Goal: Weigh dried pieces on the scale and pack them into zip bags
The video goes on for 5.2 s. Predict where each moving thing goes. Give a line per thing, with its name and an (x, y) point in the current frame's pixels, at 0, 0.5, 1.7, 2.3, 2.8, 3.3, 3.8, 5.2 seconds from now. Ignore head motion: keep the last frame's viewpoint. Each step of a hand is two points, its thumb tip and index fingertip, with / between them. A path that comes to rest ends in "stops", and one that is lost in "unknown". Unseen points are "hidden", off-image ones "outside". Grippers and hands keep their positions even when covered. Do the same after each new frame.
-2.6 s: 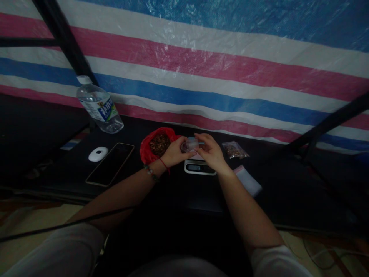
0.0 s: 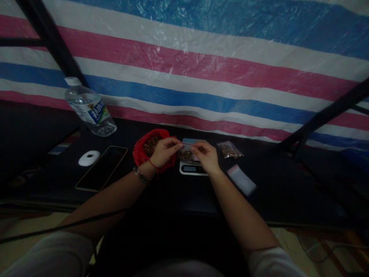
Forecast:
small clear zip bag: (187, 152) (187, 153) (188, 151) (189, 155) (219, 134) (223, 149) stops
small clear zip bag: (242, 180) (242, 180) (242, 180) (242, 180) (242, 180) (242, 180) (241, 173) (187, 141)
right hand: (191, 149)/(192, 148) (191, 148)/(192, 149) (197, 145)/(198, 147) (194, 147)/(190, 150) (218, 137)/(221, 131) (229, 145)/(233, 145) (233, 181)/(235, 182) (183, 154)/(182, 148)

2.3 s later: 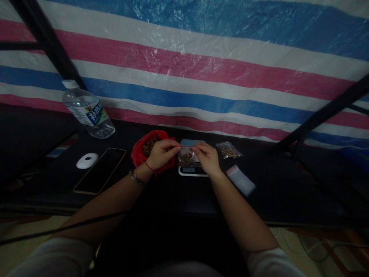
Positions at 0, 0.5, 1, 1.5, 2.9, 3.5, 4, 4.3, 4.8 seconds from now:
small clear zip bag: (187, 156) (216, 135) (221, 150) stops
small clear zip bag: (241, 181) (241, 181) (241, 181) (240, 173) (184, 142) (184, 150) (185, 153) (187, 150) (183, 149)
left hand: (181, 148)/(181, 148) (177, 146)/(177, 147) (176, 146)/(174, 148) (177, 149)/(175, 153) (177, 143)/(177, 147) (184, 153)/(182, 156) (183, 156)/(180, 160) (181, 157)/(179, 161) (184, 155)/(182, 160)
right hand: (192, 148)/(189, 151) (217, 138)/(220, 131) (228, 145)/(232, 146) (232, 182)/(234, 182) (182, 155)/(180, 149) (180, 158)/(177, 156) (184, 157)/(182, 164) (190, 153)/(186, 158) (185, 156)/(179, 154)

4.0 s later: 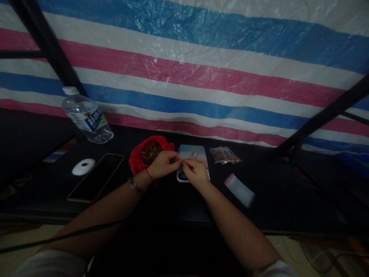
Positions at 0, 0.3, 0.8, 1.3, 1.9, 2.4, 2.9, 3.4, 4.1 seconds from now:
small clear plastic cup: (194, 155) hidden hidden hidden hidden (193, 157) (183, 156) (162, 156) (157, 154)
small clear zip bag: (182, 162) (184, 159) (181, 158) (177, 158) (181, 164) (150, 140) (140, 141) (140, 142) (143, 142)
left hand: (181, 162)/(178, 166) (180, 163)/(177, 168) (182, 161)/(180, 166) (174, 150)/(174, 141) (183, 180)/(188, 153) (157, 144)/(156, 131) (148, 144)/(146, 142) (150, 143)/(151, 144) (151, 141)/(153, 142)
right hand: (182, 163)/(180, 170) (189, 159)/(185, 164) (184, 162)/(178, 160) (188, 160)/(181, 157) (180, 168)/(178, 159) (194, 153)/(199, 140) (181, 159)/(178, 148) (163, 159)/(164, 154) (157, 156)/(155, 150)

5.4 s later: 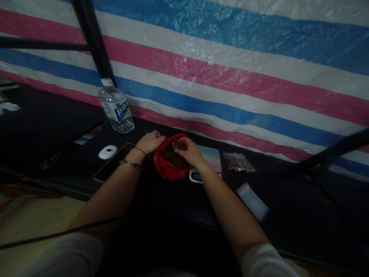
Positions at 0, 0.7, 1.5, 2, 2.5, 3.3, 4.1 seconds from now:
small clear plastic cup: (179, 145) (203, 152) (208, 155) (212, 157) stops
small clear zip bag: (158, 135) (164, 131) (204, 157) (217, 146) (213, 149) (205, 154) (198, 167)
left hand: (165, 137)/(161, 139) (171, 135)/(166, 123) (207, 165)/(208, 146) (189, 151)/(188, 148) (176, 154)/(180, 146) (195, 154)/(196, 139) (203, 177)/(207, 159)
right hand: (176, 150)/(178, 142) (200, 156)/(201, 147) (212, 160)/(207, 160) (222, 155)/(219, 151) unknown

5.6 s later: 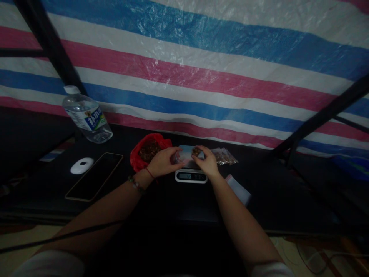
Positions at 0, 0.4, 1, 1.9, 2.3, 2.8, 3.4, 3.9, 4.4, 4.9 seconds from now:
small clear plastic cup: (197, 152) (192, 158) (192, 158) (170, 157) (157, 157) (152, 155) (164, 155) (163, 153) (163, 151) (185, 145)
small clear zip bag: (180, 158) (181, 160) (183, 160) (135, 133) (141, 138) (140, 137) stops
left hand: (184, 165)/(182, 151) (189, 169)/(187, 155) (189, 170)/(187, 157) (144, 132)/(138, 131) (149, 137)/(143, 141) (147, 135)/(144, 140) (147, 134)/(142, 137) stops
right hand: (194, 156)/(195, 147) (189, 163)/(191, 153) (190, 164)/(192, 147) (172, 162)/(166, 154) (160, 161)/(155, 158) (152, 160)/(147, 158) (165, 160)/(162, 151) (162, 157)/(160, 148) (163, 157)/(160, 146) (180, 152)/(182, 139)

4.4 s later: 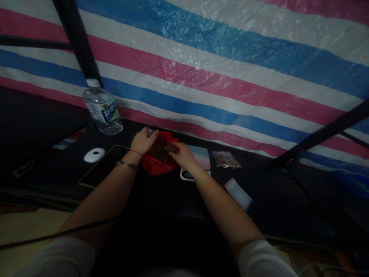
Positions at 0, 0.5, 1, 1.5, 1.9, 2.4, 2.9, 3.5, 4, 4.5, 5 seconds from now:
small clear plastic cup: (171, 148) (193, 145) (202, 154) (202, 156) stops
small clear zip bag: (150, 132) (149, 131) (167, 140) (172, 144) (178, 152) (179, 153) (176, 148) (166, 140) (159, 135) stops
left hand: (158, 132)/(152, 134) (157, 131)/(151, 132) (173, 144)/(170, 133) (177, 150)/(177, 139) (184, 161)/(183, 146) (185, 161)/(185, 145) (182, 156)/(182, 141) (173, 141)/(170, 131) (165, 137)/(162, 127) stops
right hand: (170, 154)/(169, 144) (188, 151)/(190, 139) (201, 159)/(202, 148) (200, 160)/(202, 150) (205, 157)/(204, 153) (210, 156)/(205, 155) (211, 155)/(207, 152) (201, 156)/(198, 152) unknown

